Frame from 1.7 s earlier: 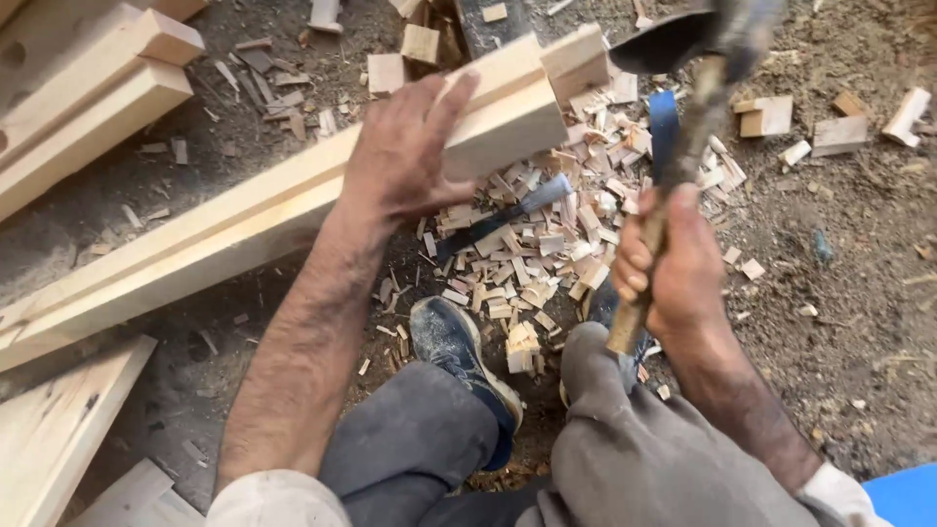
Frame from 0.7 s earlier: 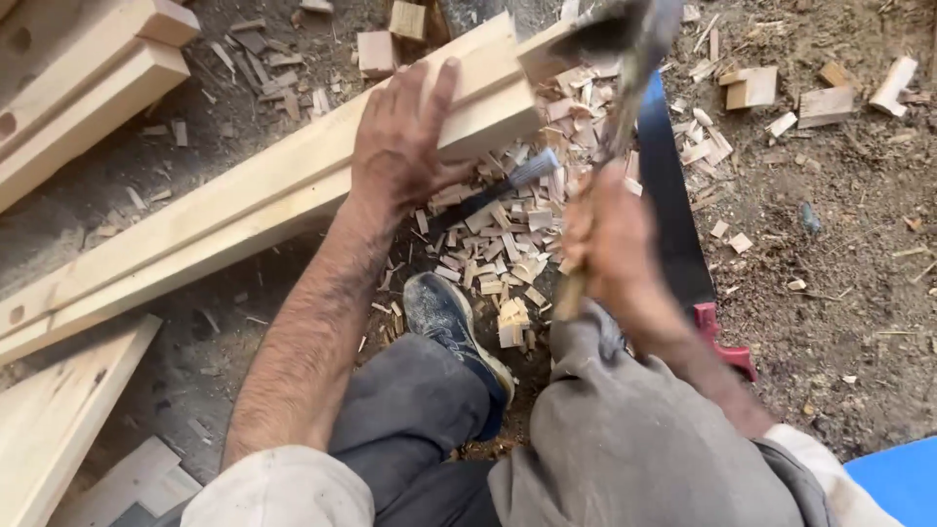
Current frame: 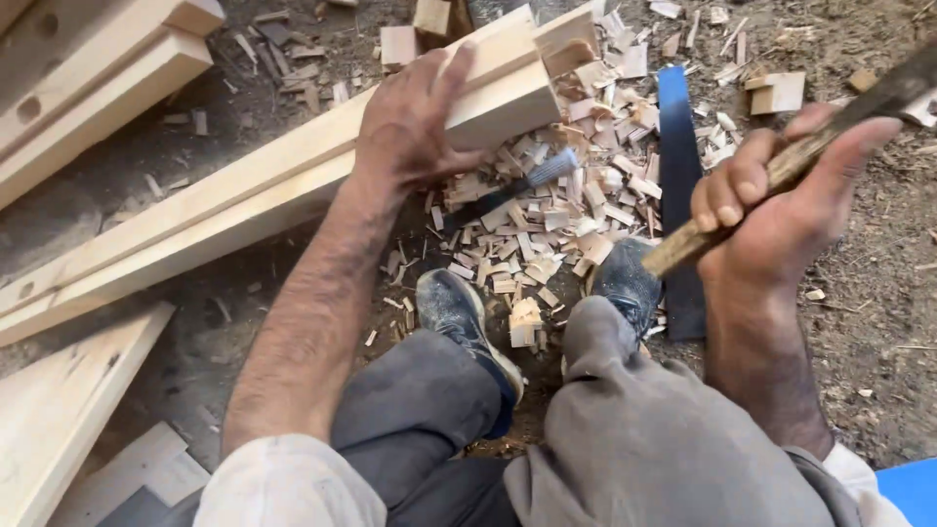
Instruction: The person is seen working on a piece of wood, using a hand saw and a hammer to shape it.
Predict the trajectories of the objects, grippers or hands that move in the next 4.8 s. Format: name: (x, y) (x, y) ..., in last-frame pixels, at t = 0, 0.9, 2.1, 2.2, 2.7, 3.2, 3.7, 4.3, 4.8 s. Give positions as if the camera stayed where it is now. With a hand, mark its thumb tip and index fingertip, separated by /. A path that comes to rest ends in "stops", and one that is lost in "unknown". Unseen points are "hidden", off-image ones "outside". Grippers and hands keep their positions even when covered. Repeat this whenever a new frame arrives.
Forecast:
long wooden beam with tenon ends: (278, 184) (268, 184) (267, 186) (272, 193) (249, 190) (264, 179) (270, 199) (274, 202) (265, 186)
adze hammer with wooden handle: (842, 124) (794, 133) (699, 118) (674, 110) (687, 121) (686, 108) (695, 105) (858, 93) (804, 88)
left hand: (479, 152)/(459, 43) (473, 148)/(449, 41) (476, 153)/(452, 48) (498, 160)/(463, 65) (434, 66)/(401, 93) (447, 97)/(399, 44) (467, 149)/(436, 55) (469, 148)/(430, 63) (473, 143)/(432, 57)
right hand: (717, 146)/(662, 168) (691, 149)/(638, 171) (708, 141)/(648, 160) (688, 150)/(633, 170) (692, 158)/(641, 178) (697, 150)/(644, 171) (715, 135)/(654, 158) (785, 94)/(703, 124) (707, 113)/(651, 158)

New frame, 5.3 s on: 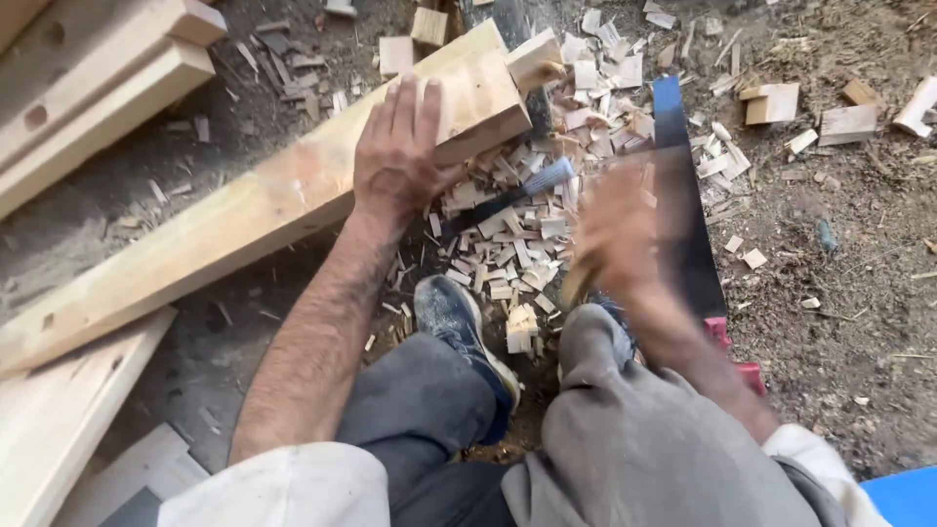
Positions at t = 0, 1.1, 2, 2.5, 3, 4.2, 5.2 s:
long wooden beam with tenon ends: (272, 205) (271, 216) (263, 211) (261, 215) (237, 219) (133, 305) (133, 305)
adze hammer with wooden handle: (630, 146) (611, 129) (770, 124) (728, 126) (593, 131) hidden (688, 203)
left hand: (465, 164)/(428, 83) (459, 168)/(424, 75) (460, 165)/(426, 79) (461, 159)/(425, 74) (459, 161)/(415, 75) (325, 235)/(314, 214) (298, 273)/(320, 268)
right hand: (642, 171)/(607, 189) (622, 155)/(585, 180) (798, 133)/(707, 150) (731, 138)/(657, 157) (619, 153)/(575, 173) (737, 102)/(710, 128) unknown

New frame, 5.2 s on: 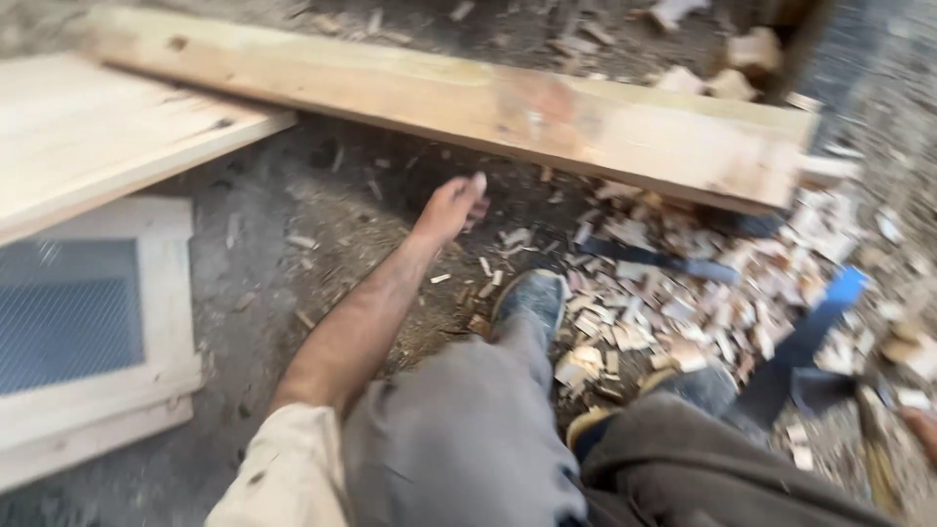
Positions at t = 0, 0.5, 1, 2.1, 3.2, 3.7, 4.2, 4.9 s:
long wooden beam with tenon ends: (468, 105) (430, 94) (441, 88) (414, 147) hidden outside outside outside
left hand: (478, 178)/(482, 186) (355, 120)/(380, 136) (437, 171)/(450, 171) (342, 206)/(376, 194) unknown

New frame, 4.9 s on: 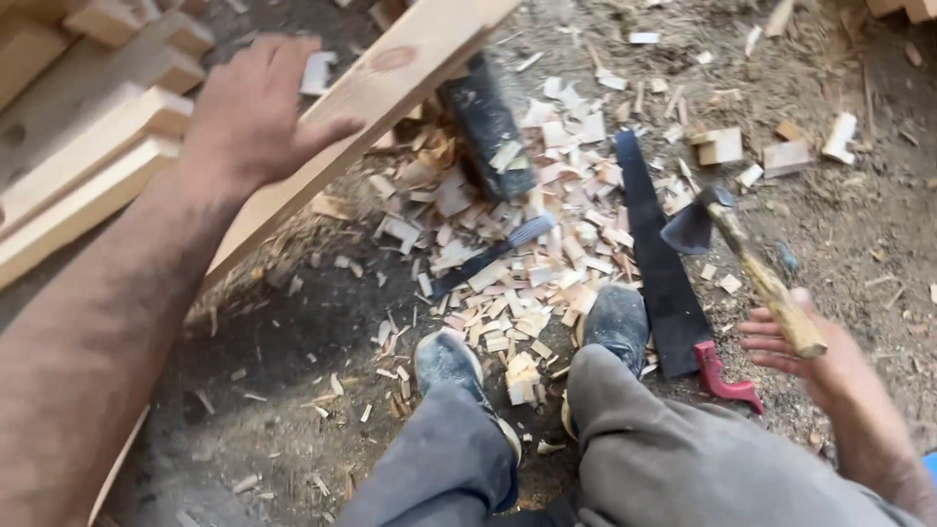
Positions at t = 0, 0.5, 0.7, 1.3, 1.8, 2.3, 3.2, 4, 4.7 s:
long wooden beam with tenon ends: (242, 227) (296, 233) (304, 256) (282, 270) (263, 257) (250, 261) (243, 261) (265, 286) (269, 291)
adze hammer with wooden handle: (744, 252) (791, 256) (808, 226) (775, 221) stops
hand saw with red handle: (666, 278) (666, 278) (666, 278) (673, 272) (747, 252) (571, 203) (695, 276) (561, 178) (697, 274)
left hand: (356, 124)/(309, 40) (501, 132)/(497, 74) (510, 145)/(481, 112) (499, 139)/(466, 102) (488, 133)/(440, 78) (477, 139)/(434, 74) (473, 137)/(424, 76) (455, 146)/(453, 104) (483, 180)/(467, 132)
right hand: (802, 287)/(757, 308) (799, 251)/(763, 248) (820, 238)/(778, 238) (698, 378)/(726, 365) (760, 396)/(735, 402) (618, 307)/(615, 328) (735, 452)/(726, 458) (586, 241)/(587, 257) (761, 327)/(721, 343)

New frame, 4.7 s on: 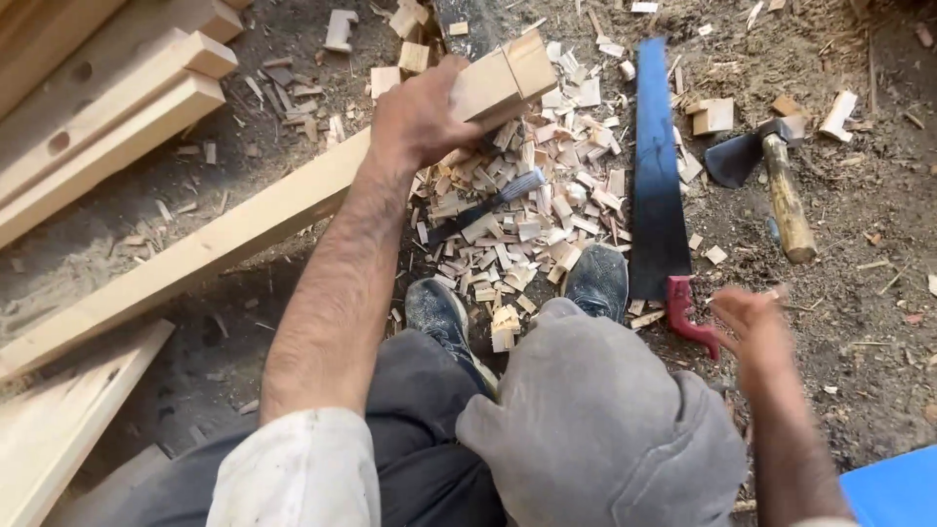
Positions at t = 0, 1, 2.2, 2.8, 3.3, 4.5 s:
long wooden beam with tenon ends: (271, 217) (284, 218) (291, 210) (294, 214) (287, 230) (275, 216)
adze hammer with wooden handle: (779, 179) (612, 153) (609, 149) (580, 166) (680, 156) (630, 152)
left hand: (477, 123)/(463, 75) (501, 141)/(469, 79) (491, 142)/(462, 77) (492, 141)/(463, 75) (483, 137)/(465, 82) (481, 130)/(461, 69)
right hand: (753, 285)/(715, 304) (613, 183)/(591, 202) (616, 183)/(573, 203) (561, 193)/(536, 208) (702, 155)/(648, 177) (653, 141)/(608, 169)

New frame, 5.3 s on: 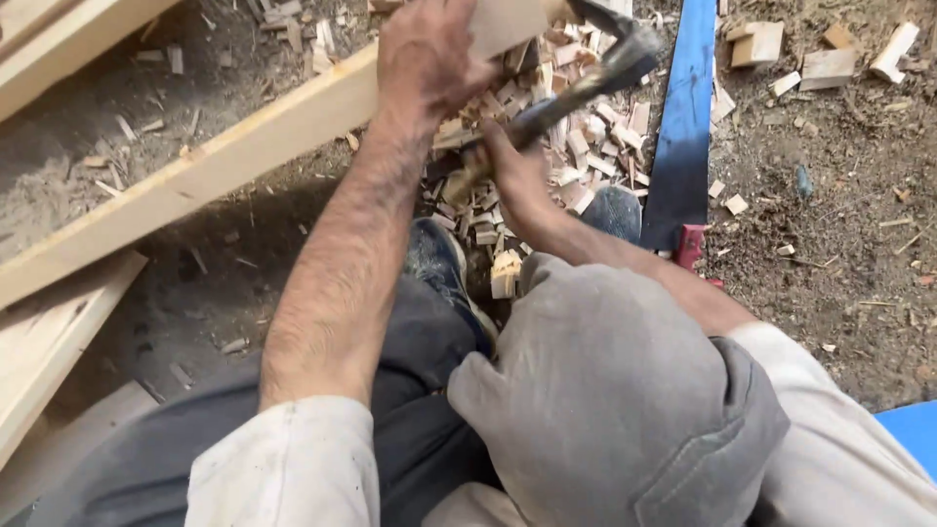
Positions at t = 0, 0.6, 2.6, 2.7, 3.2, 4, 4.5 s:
long wooden beam with tenon ends: (249, 149) (258, 157) (222, 132) (222, 140) (238, 143) (250, 176) (252, 163)
adze hammer with wooden handle: (556, 105) (825, 160) (857, 147) stops
hand saw with red handle: (682, 132) (682, 132) (580, 116) (587, 133) (599, 118) (691, 252) (705, 220)
left hand: (482, 50)/outside (502, 45)/outside outside outside outside (502, 50)/outside (498, 54)/outside
right hand: (490, 126)/(490, 140) (829, 136)/(822, 147) (617, 223)/(612, 243) (629, 258)/(624, 266) (617, 217)/(613, 215) (819, 466)/(784, 443) (727, 349)/(736, 337)

